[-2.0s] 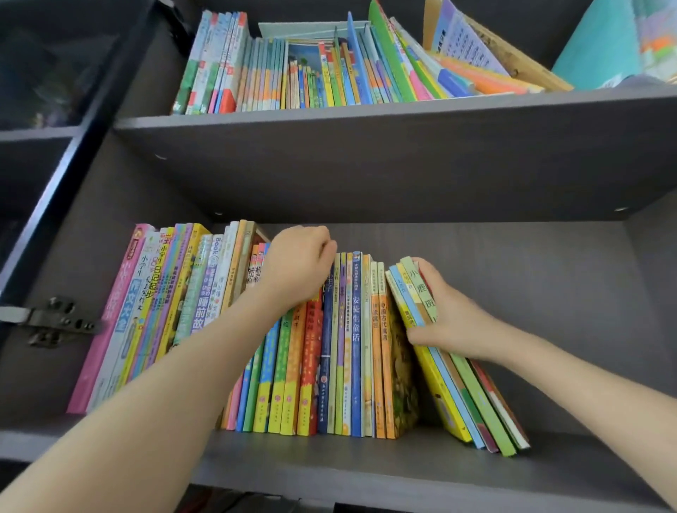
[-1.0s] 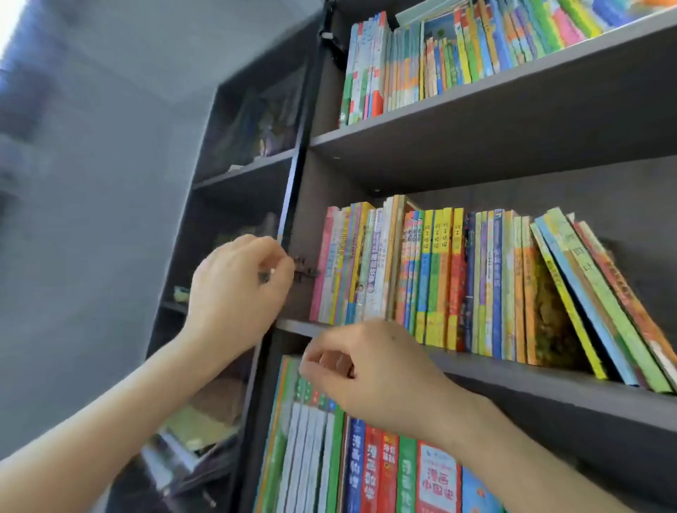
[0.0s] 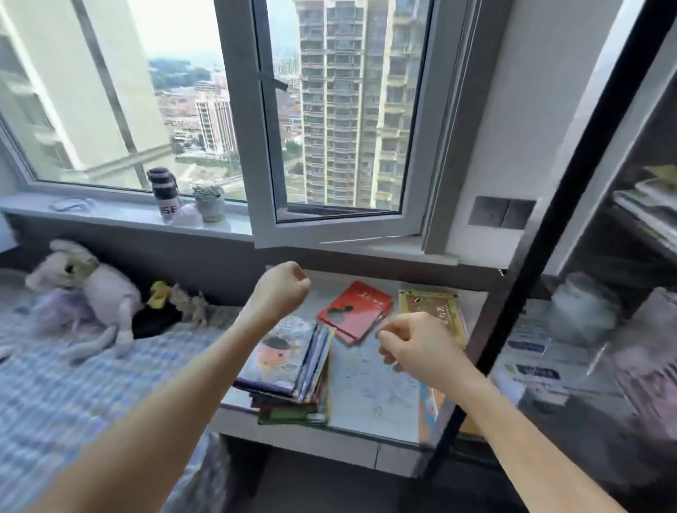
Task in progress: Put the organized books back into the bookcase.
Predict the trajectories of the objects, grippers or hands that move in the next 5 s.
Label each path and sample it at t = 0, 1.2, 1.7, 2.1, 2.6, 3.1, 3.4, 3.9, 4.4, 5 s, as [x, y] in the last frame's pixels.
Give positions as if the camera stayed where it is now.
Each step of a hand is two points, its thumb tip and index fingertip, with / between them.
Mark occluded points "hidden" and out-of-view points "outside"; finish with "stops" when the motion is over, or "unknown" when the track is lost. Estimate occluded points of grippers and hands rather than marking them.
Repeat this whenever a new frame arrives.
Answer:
blue and yellow encyclopedia with a girl on the cover: [425, 415] [433, 423] [438, 417] [377, 363] [362, 349] [350, 338] [343, 285] [379, 330] [406, 342] [447, 379]
salmon insect encyclopedia: hidden [423, 441] [423, 441] [423, 441] [423, 441] [410, 431] [402, 424] [399, 419] stops
white book with purple title and cartoon children: hidden [432, 336] [432, 336] [432, 336] [432, 336] [422, 337] [390, 342] hidden hidden [381, 346]
bunch of orange poetry books: [442, 404] [457, 380] [463, 388] [445, 381] [443, 380] [417, 356] [378, 369] [349, 346] [349, 346] [362, 370]
left hand: [305, 279]/[305, 282] [416, 373]/[415, 373] [426, 361]/[423, 358] [375, 321]/[365, 315] [354, 309]/[345, 308] [341, 303]/[332, 299] [333, 261]/[329, 259] [345, 286]/[352, 288] [356, 310]/[359, 310] [370, 364]/[354, 352]
right hand: [385, 334]/[380, 349] [453, 372]/[482, 390] [466, 373]/[487, 395] [438, 372]/[469, 385] [421, 391]/[452, 374] [408, 372]/[421, 343] [356, 371]/[361, 359] [392, 318]/[382, 319] [411, 302]/[412, 315] [448, 329]/[449, 337]

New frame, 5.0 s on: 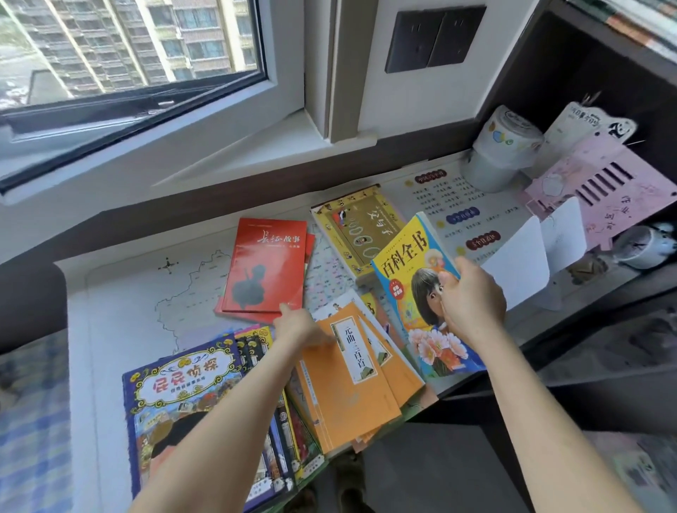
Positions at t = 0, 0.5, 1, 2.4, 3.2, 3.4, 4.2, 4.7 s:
blue and yellow encyclopedia with a girl on the cover: [425, 301] [430, 293] [418, 300] [408, 418] [371, 304] [366, 315] [357, 312] [354, 323]
salmon insect encyclopedia: [421, 402] [421, 402] [421, 402] hidden [373, 293] [369, 304] [357, 302] [355, 308]
white book with purple title and cartoon children: [336, 304] [343, 303] [284, 239] [325, 304] [374, 319] [373, 329] [356, 330] [360, 343]
bunch of orange poetry books: [351, 376] [362, 378] [305, 331] [363, 369] [368, 351] [365, 368] [353, 369] [357, 381]
left hand: [338, 339]/[303, 328] [351, 337]/[315, 332] [291, 290]/[264, 271] [341, 345]/[316, 351] [331, 371]/[339, 315] [331, 381]/[335, 326] [336, 384]/[302, 300] [338, 383]/[307, 337]
right hand: [446, 268]/[451, 279] [450, 264]/[457, 275] [442, 268]/[442, 270] [361, 345]/[377, 333] [377, 363]/[400, 294] [379, 377]/[395, 296] [373, 367]/[374, 322] [373, 377]/[380, 337]

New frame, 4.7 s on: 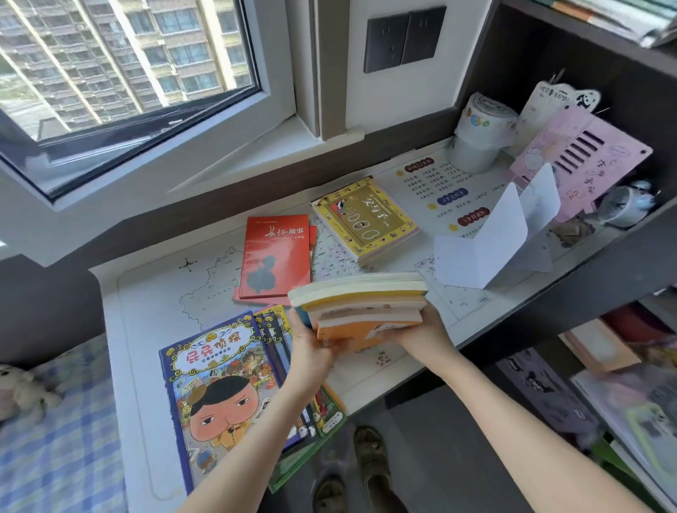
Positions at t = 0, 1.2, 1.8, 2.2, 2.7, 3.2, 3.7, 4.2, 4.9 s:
blue and yellow encyclopedia with a girl on the cover: [358, 293] outside hidden hidden hidden hidden hidden hidden hidden
white book with purple title and cartoon children: [365, 312] [524, 77] hidden hidden hidden hidden hidden hidden hidden
bunch of orange poetry books: [362, 332] [456, 299] hidden hidden hidden hidden hidden hidden hidden
left hand: [348, 347]/[317, 311] [411, 343]/[343, 165] unknown
right hand: [378, 338]/[382, 303] [504, 358]/[577, 210] unknown

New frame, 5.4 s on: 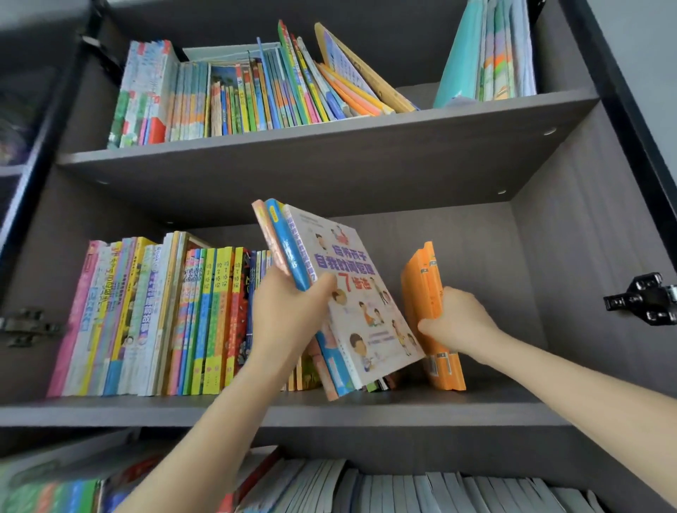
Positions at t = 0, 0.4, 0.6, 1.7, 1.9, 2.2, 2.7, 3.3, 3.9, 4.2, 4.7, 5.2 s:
blue and yellow encyclopedia with a girl on the cover: [305, 291] [154, 284] [168, 299] [264, 267] [323, 300] [314, 312] [322, 314] [327, 309] [311, 274] [241, 222] [164, 248] [178, 296]
salmon insect encyclopedia: [284, 264] [128, 270] [145, 280] [246, 250] [313, 279] [303, 291] [312, 292] [317, 307] [290, 249] [182, 206] [82, 228] [93, 275]
white book with purple title and cartoon children: [354, 296] [209, 279] [222, 294] [333, 269] [356, 310] [344, 314] [333, 314] [336, 312] [332, 314] [308, 317] [289, 319] [370, 306]
bunch of orange poetry books: [432, 315] [340, 283] [332, 278] [440, 260] [442, 261] [428, 261] [370, 266] [376, 311] [370, 304] [339, 314] [304, 335] [411, 376]
bunch of thin yellow, blue, green and red books: [379, 384] [340, 317] [337, 316] [404, 304] [407, 305] [400, 304] [361, 307] [361, 313] [357, 312] [334, 316] [314, 317] [429, 329]
bunch of thin navy, purple and orange books: [259, 270] [259, 270] [259, 270] [259, 270] [259, 270] [259, 270] [259, 270] [259, 270] [259, 270] [259, 270] [260, 321] [254, 324]
left hand: [331, 272]/[316, 256] [192, 266]/[179, 254] [205, 281]/[191, 265] [297, 260]/[279, 242] [340, 303]/[325, 294] [330, 305]/[306, 316] [318, 291]/[319, 314] [332, 297]/[324, 295] [306, 254]/[298, 256] [203, 204]/[192, 221] [115, 228]/[103, 238] [127, 273]/[116, 285]
right hand: [418, 321]/[428, 315] [307, 344]/[356, 274] [316, 336]/[355, 268] [381, 297]/[430, 270] [384, 300]/[432, 272] [379, 304]/[425, 270] [339, 311]/[377, 273] [335, 320]/[376, 273] [331, 326]/[377, 285] [314, 327]/[354, 298] [301, 279]/[355, 254] [263, 256]/[257, 242]

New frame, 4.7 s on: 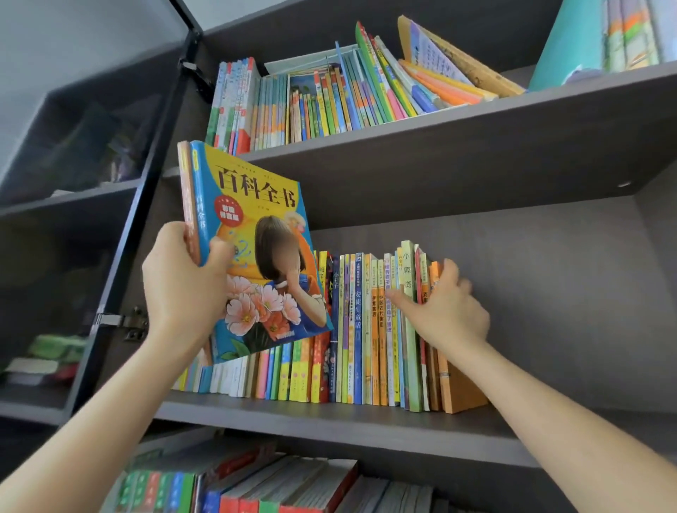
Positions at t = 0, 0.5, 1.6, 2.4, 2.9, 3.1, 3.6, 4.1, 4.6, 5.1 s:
blue and yellow encyclopedia with a girl on the cover: [260, 252] [277, 300] [522, 277] [562, 279] [380, 284] [363, 240] [389, 274] [359, 294] [332, 294] [329, 319]
salmon insect encyclopedia: [191, 233] [191, 275] [461, 249] [464, 265] [369, 277] [356, 235] [370, 269] [337, 281] [320, 273] [315, 312]
white book with purple title and cartoon children: [389, 330] [488, 319] [488, 319] [488, 319] [488, 319] [488, 319] [462, 349] [459, 348] [399, 325] [401, 329]
bunch of orange poetry books: [450, 354] [536, 412] stops
bunch of thin yellow, blue, green and red books: [410, 328] [564, 351] [564, 351] [564, 351] [564, 351] [564, 351] [504, 370] [498, 354] [426, 319] [425, 324]
bunch of thin navy, purple and orange books: [358, 330] [353, 333] [353, 333] [383, 381] [413, 338] [413, 338] [413, 338] [409, 345] [367, 328] [366, 330]
left hand: [219, 232]/[208, 242] [232, 276]/[223, 288] [492, 286]/[476, 258] [362, 324]/[366, 317] [328, 276]/[332, 273] [351, 320]/[346, 287] [365, 286]/[347, 297] [351, 280]/[331, 302] [334, 284]/[321, 298] [340, 336]/[323, 346]
right hand: [388, 286]/[444, 259] [345, 261]/[337, 247] [479, 198]/[488, 200] [516, 184]/[520, 182] [402, 201]/[417, 198] [346, 242]/[363, 243] [481, 345]/[462, 268] [561, 347]/[502, 284] [426, 265]/[415, 240] [389, 344]/[416, 285]

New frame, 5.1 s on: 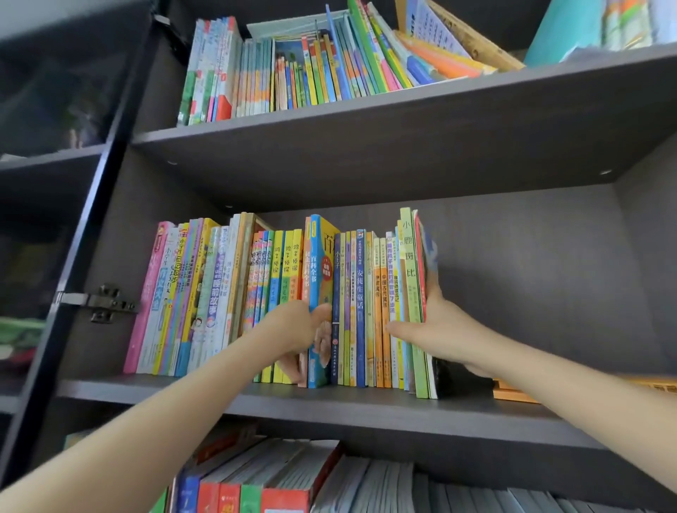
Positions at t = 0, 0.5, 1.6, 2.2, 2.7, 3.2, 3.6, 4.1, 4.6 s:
blue and yellow encyclopedia with a girl on the cover: [318, 299] [325, 301] [346, 286] stops
salmon insect encyclopedia: [306, 291] [314, 297] [335, 286] stops
white book with purple title and cartoon children: [392, 309] [393, 308] [396, 281] stops
bunch of orange poetry books: [524, 392] [524, 392] [524, 392] [641, 398] [575, 385] [482, 303] [460, 314] [469, 315] [475, 316]
bunch of thin yellow, blue, green and red books: [416, 305] [416, 306] [409, 307] [414, 289] [414, 289] [414, 289] [414, 289] [415, 316] [413, 311]
bunch of thin navy, purple and orange books: [361, 309] [360, 307] [383, 281] stops
left hand: [329, 317]/[310, 327] [289, 344]/[321, 299] [403, 243]/[398, 219] [598, 401]/[569, 363] [564, 396]/[543, 364] [480, 283]/[473, 296] [434, 226]/[429, 229] [417, 225]/[402, 233] [412, 215]/[401, 202]
right hand: [380, 324]/[407, 266] [391, 325]/[402, 281] [385, 329]/[416, 276] [648, 346]/[661, 361] [638, 360]/[625, 342] [502, 316]/[509, 290] [424, 326]/[432, 299] [453, 335]/[453, 314] [434, 328]/[442, 282]

